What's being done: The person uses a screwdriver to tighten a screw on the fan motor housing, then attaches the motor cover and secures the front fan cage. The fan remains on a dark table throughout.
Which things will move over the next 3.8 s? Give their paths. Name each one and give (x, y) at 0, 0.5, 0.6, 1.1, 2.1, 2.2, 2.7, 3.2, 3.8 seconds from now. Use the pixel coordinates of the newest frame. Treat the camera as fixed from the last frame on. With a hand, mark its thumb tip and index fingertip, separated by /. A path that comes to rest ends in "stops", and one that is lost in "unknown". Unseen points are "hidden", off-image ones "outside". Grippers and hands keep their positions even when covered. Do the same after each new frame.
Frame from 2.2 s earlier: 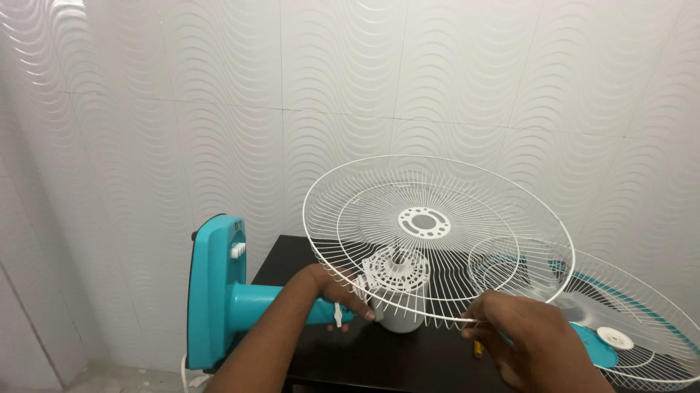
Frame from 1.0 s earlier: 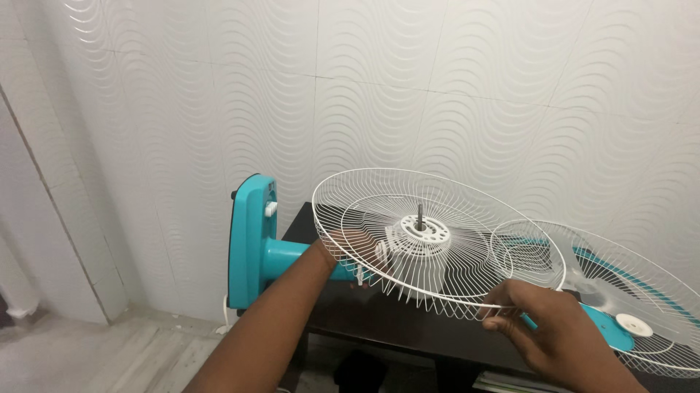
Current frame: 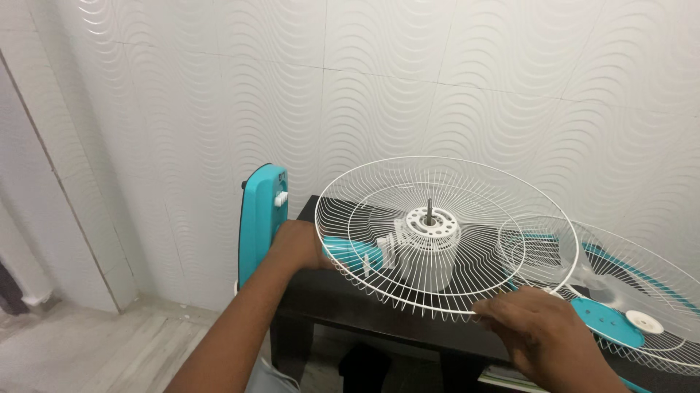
left hand: (337, 270)/(313, 250) (337, 268)/(315, 249) (337, 268)/(311, 248) (339, 267)/(313, 248) (325, 264)/(325, 238) (325, 264)/(325, 240) (326, 261)/(328, 241) (325, 263)/(324, 239) (313, 264)/(317, 250)
right hand: (483, 328)/(475, 307) (483, 321)/(479, 304) (483, 321)/(480, 303) (506, 313)/(494, 311) (530, 343)/(504, 319) (529, 347)/(493, 320) (445, 348)/(439, 322) (439, 341)/(437, 316) (447, 335)/(450, 316)

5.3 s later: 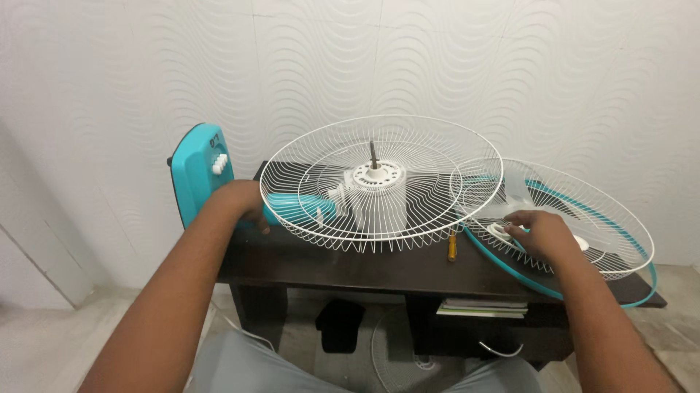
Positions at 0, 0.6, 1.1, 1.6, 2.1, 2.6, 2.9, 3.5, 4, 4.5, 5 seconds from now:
white plastic grille lock nut: (500, 231) (497, 232) (497, 231) (499, 227) (494, 231) (506, 218) (513, 171) (415, 129) (366, 147) (364, 167) (372, 166)
right hand: (507, 228)/(510, 219) (504, 239)/(504, 232) (503, 239)/(504, 231) (510, 237)/(500, 227) (506, 238)/(500, 232) (505, 230)/(509, 223) (505, 181)/(514, 175) (421, 139)/(423, 134) (373, 153)/(372, 140) (383, 162)/(354, 132) (382, 170)/(372, 152)

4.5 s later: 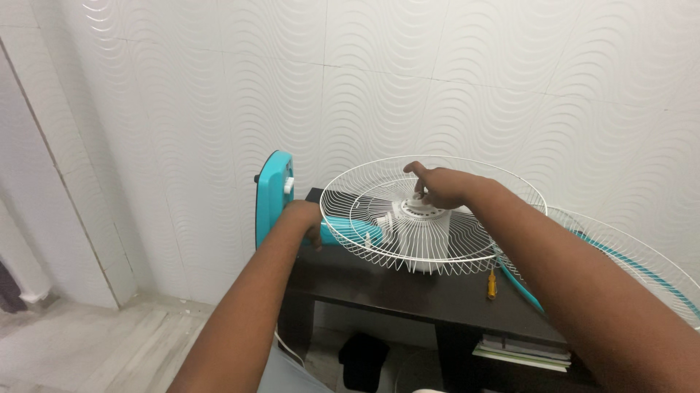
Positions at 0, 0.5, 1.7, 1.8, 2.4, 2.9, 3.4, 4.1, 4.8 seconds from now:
right hand: (434, 198)/(408, 168) (431, 205)/(422, 188) (430, 204)/(411, 170) (430, 203)/(412, 171) (421, 211)/(418, 177) (429, 214)/(420, 179) (427, 211)/(418, 190) (430, 212)/(422, 192) (425, 210)/(431, 184)

